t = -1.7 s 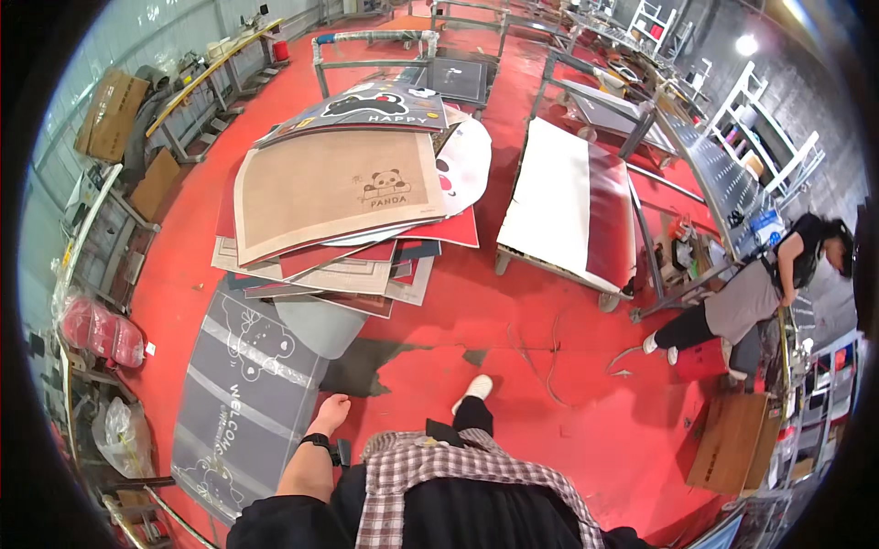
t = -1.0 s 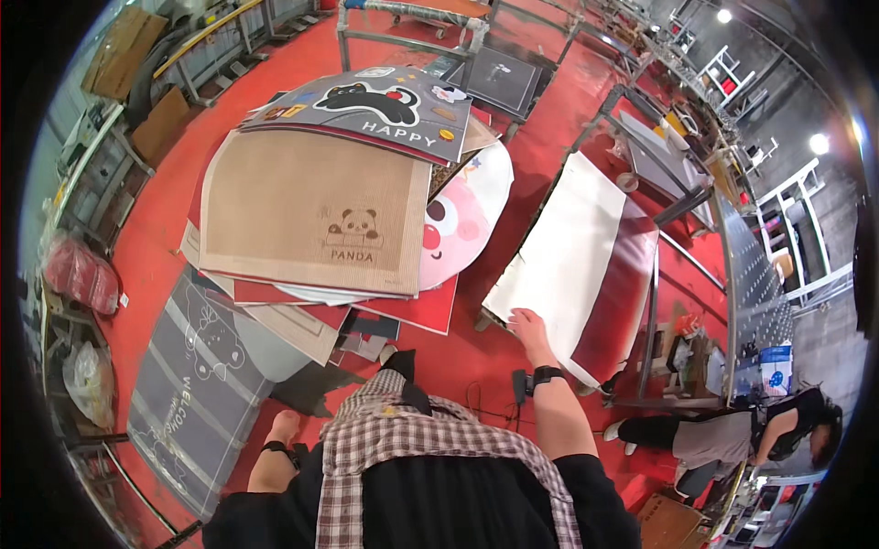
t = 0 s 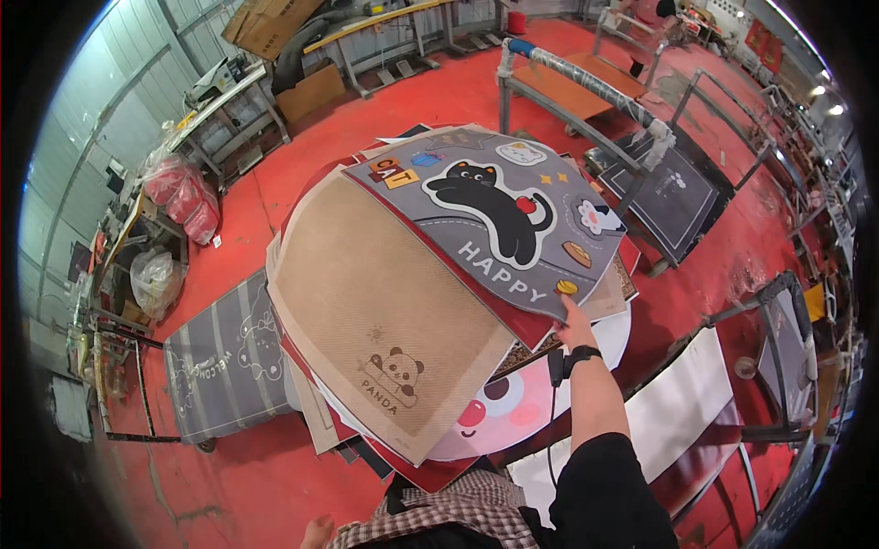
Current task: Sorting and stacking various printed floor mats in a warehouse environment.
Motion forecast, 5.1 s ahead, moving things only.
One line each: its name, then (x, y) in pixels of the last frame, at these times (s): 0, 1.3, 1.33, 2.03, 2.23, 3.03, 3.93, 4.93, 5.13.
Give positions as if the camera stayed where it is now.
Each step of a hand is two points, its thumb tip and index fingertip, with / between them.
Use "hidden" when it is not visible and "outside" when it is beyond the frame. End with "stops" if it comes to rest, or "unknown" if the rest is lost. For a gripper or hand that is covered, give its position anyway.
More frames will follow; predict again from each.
grey HAPPY cat mat: (488, 209) (371, 481) (361, 482) (172, 359) (252, 348) stops
red mat with four large gold characters: (508, 313) (508, 313) (508, 313) (508, 313) (508, 313) (486, 209) (495, 396) (672, 528) (642, 456)
left hand: (328, 506)/(326, 502) (284, 431)/(294, 423) (257, 429)/(266, 422) (155, 419)/(161, 420) (224, 434)/(227, 430) (316, 474)/(317, 461) (335, 411)/(343, 412) (614, 475)/(621, 453) (528, 458)/(545, 439)
right hand: (566, 299)/(566, 302) outside outside (249, 441)/(258, 429) (296, 444)/(303, 433) (545, 336)/(547, 339) (482, 524)/(480, 515) outside outside

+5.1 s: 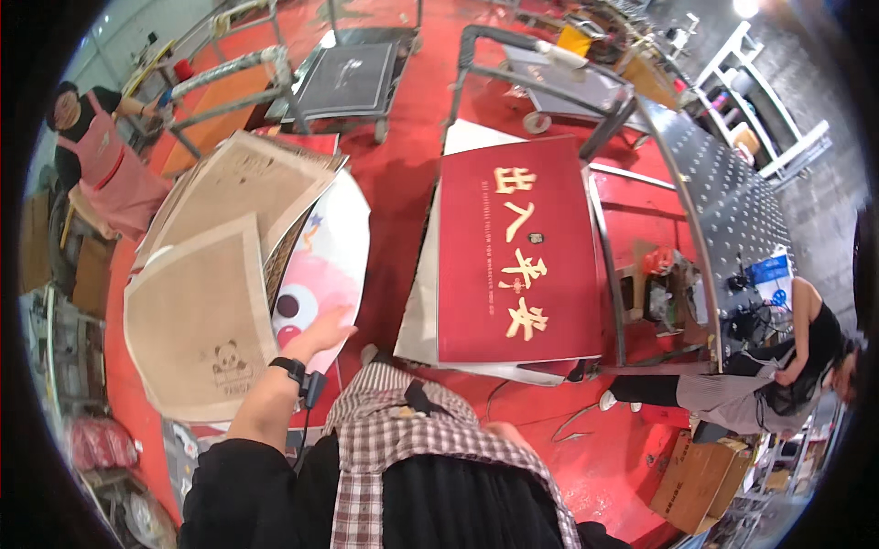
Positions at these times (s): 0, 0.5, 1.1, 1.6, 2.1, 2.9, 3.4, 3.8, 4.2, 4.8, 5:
left hand: (352, 329)/(351, 307) (262, 339)/(253, 335) (274, 340)/(272, 346) (284, 305)/(287, 314) (260, 269)/(250, 283) (279, 208)/(272, 211) (299, 221)/(293, 224) (337, 97)/(334, 101) (380, 48)/(380, 51) (420, 23)/(421, 25) (413, 32)/(411, 37)
right hand: (484, 432)/(485, 434) (468, 324)/(469, 322) (462, 253)/(466, 257) (477, 182)/(478, 186) (432, 128)/(433, 133) (464, 135)/(467, 142) (442, 94)/(442, 100) (470, 32)/(467, 35) (507, 16)/(504, 20) (524, 75)/(521, 77) (520, 86)/(515, 90)

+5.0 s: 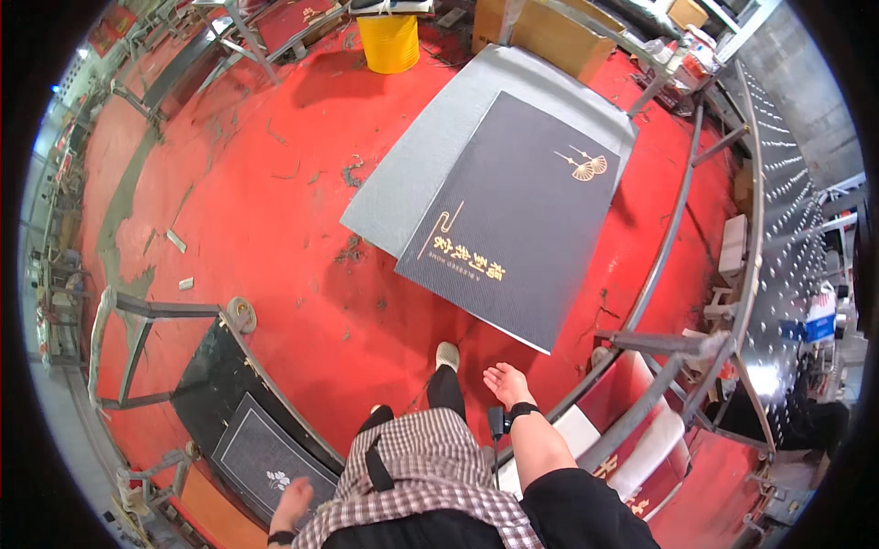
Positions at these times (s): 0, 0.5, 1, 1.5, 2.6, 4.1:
dark grey mat with gold fans: (515, 217) (515, 217) (517, 175) (337, 195) (244, 526) (253, 518)
left hand: (306, 490)/(307, 482) (310, 455)/(308, 446) (327, 452)/(322, 440) (325, 509)/(322, 498) outside outside
right hand: (503, 363)/(494, 364) (507, 320)/(494, 325) (555, 211)/(550, 213) (257, 264)/(253, 138) (140, 437)/(136, 435) (229, 505)/(225, 501)

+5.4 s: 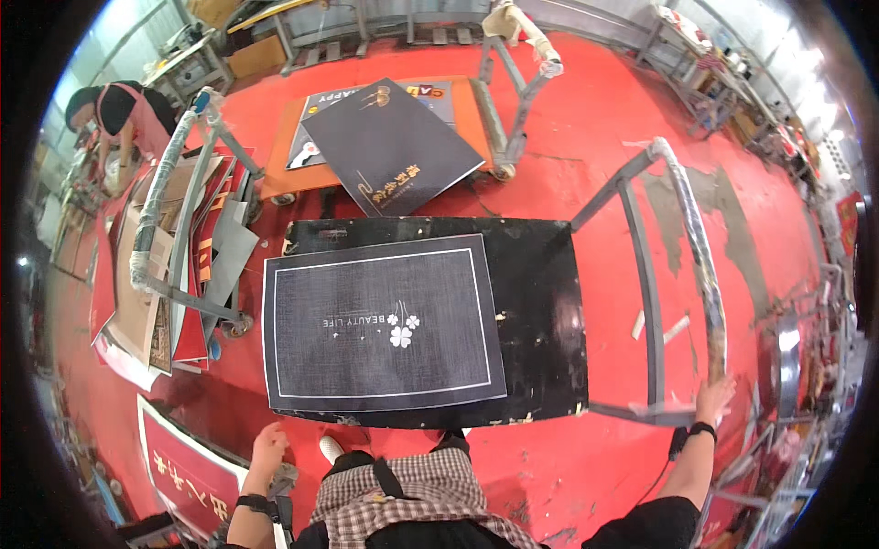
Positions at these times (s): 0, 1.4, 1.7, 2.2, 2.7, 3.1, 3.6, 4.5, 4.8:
dark grey mat with gold fans: (389, 145) (389, 145) (389, 145) (389, 145) (389, 145) (379, 163) (377, 173) (363, 57) (331, 126)
left hand: (280, 440)/(276, 427) (121, 316)/(117, 301) (116, 267)/(113, 252) (133, 260)/(132, 246) (163, 165)/(158, 154) (160, 171)/(150, 162) (151, 182)/(137, 173) (168, 163)/(160, 154) (170, 158)/(162, 153)
right hand: (700, 383)/(725, 373) (293, 326)/(302, 326) (259, 285)/(270, 287) (259, 184)/(266, 188) (299, 173)/(300, 181) (329, 185)/(324, 188) (340, 183)/(335, 187) (334, 12)/(337, 13) (305, 148)/(306, 147)

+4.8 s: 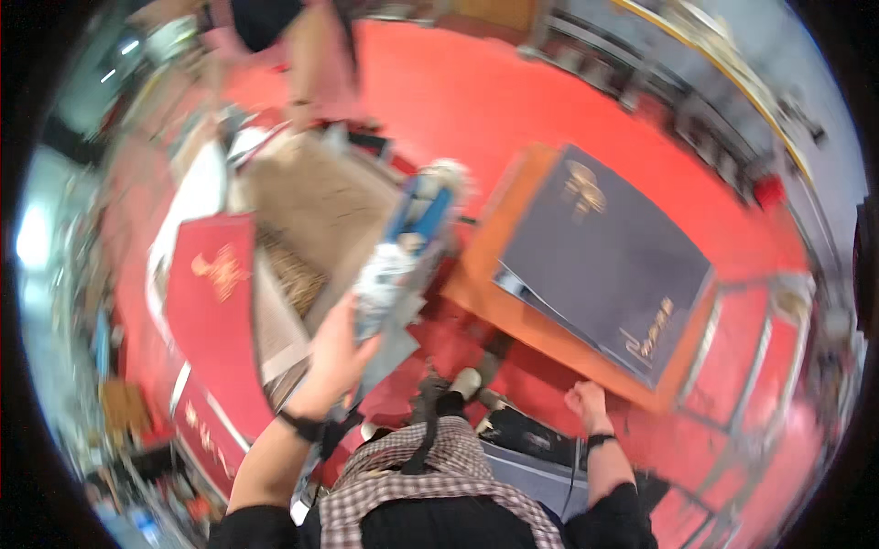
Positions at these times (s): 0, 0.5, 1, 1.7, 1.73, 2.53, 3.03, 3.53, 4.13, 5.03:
red mat with gold knot: (217, 309) (217, 309) (217, 309) (231, 356) (223, 359) (138, 403) (166, 503) (178, 436) stops
bundle of beige WELCOME mat and ornate brown rugs: (282, 295) (282, 295) (282, 295) (282, 295) (282, 295) (282, 295) (282, 295) (282, 295) (282, 295) (229, 283)
left hand: (377, 337)/(354, 294) (285, 452)/(270, 421) (261, 517)/(259, 510) (269, 531)/(272, 528) (263, 525)/(267, 522) (172, 465)/(171, 452) outside/(225, 543) (232, 505)/(235, 503) (155, 392)/(158, 388) (171, 247)/(176, 255)
right hand: (580, 387)/(582, 388) (421, 448)/(415, 435) (249, 431)/(256, 422) (249, 391)/(256, 387) (234, 397)/(240, 392) (85, 454)/(84, 445) (209, 487)/(214, 483) (187, 382)/(190, 380) (203, 366)/(209, 367) (178, 373)/(182, 373)

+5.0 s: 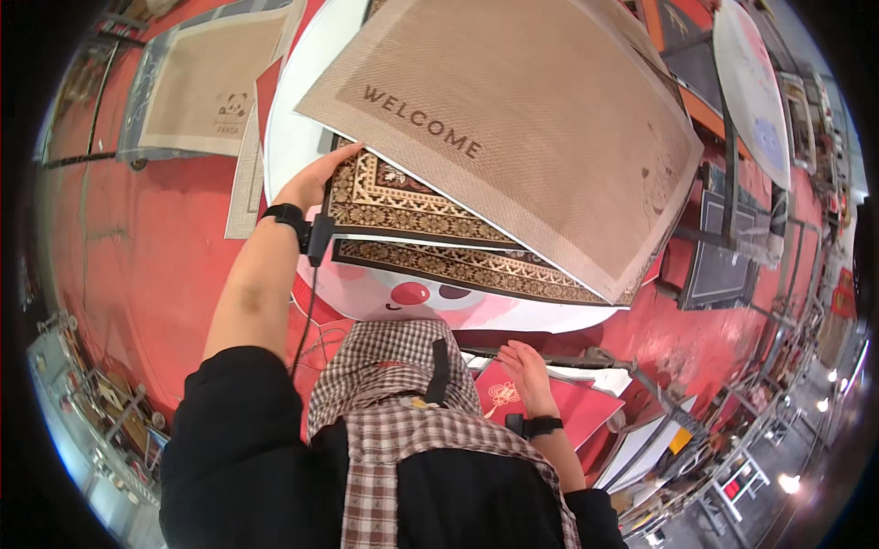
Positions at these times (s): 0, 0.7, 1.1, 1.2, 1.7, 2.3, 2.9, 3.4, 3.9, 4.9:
bundle of beige WELCOME mat and ornate brown rugs: (501, 151) (507, 150) (466, 167) (395, 148) (207, 56) (120, 110) (120, 110) (120, 110) (120, 110) hidden
red WEDDING mat: hidden hidden outside outside outside outside (620, 119) (641, 162) (470, 346) (502, 233)
left hand: (362, 145)/(374, 159) (312, 272)/(319, 261) (227, 248)/(240, 243) (199, 259)/(208, 251) (52, 241)/(53, 224) (206, 239)/(210, 217) (198, 260)/(198, 243) (245, 201)/(256, 187) (358, 159)/(366, 158) (437, 118)/(434, 112)
right hand: (521, 345)/(512, 343) (606, 307)/(595, 298) (542, 372)/(589, 348) (460, 392)/(499, 373) (278, 216)/(298, 196) (484, 269)/(486, 261) (565, 228)/(555, 233) (539, 222)/(515, 227) (383, 387)/(396, 365) (359, 348)/(356, 338)

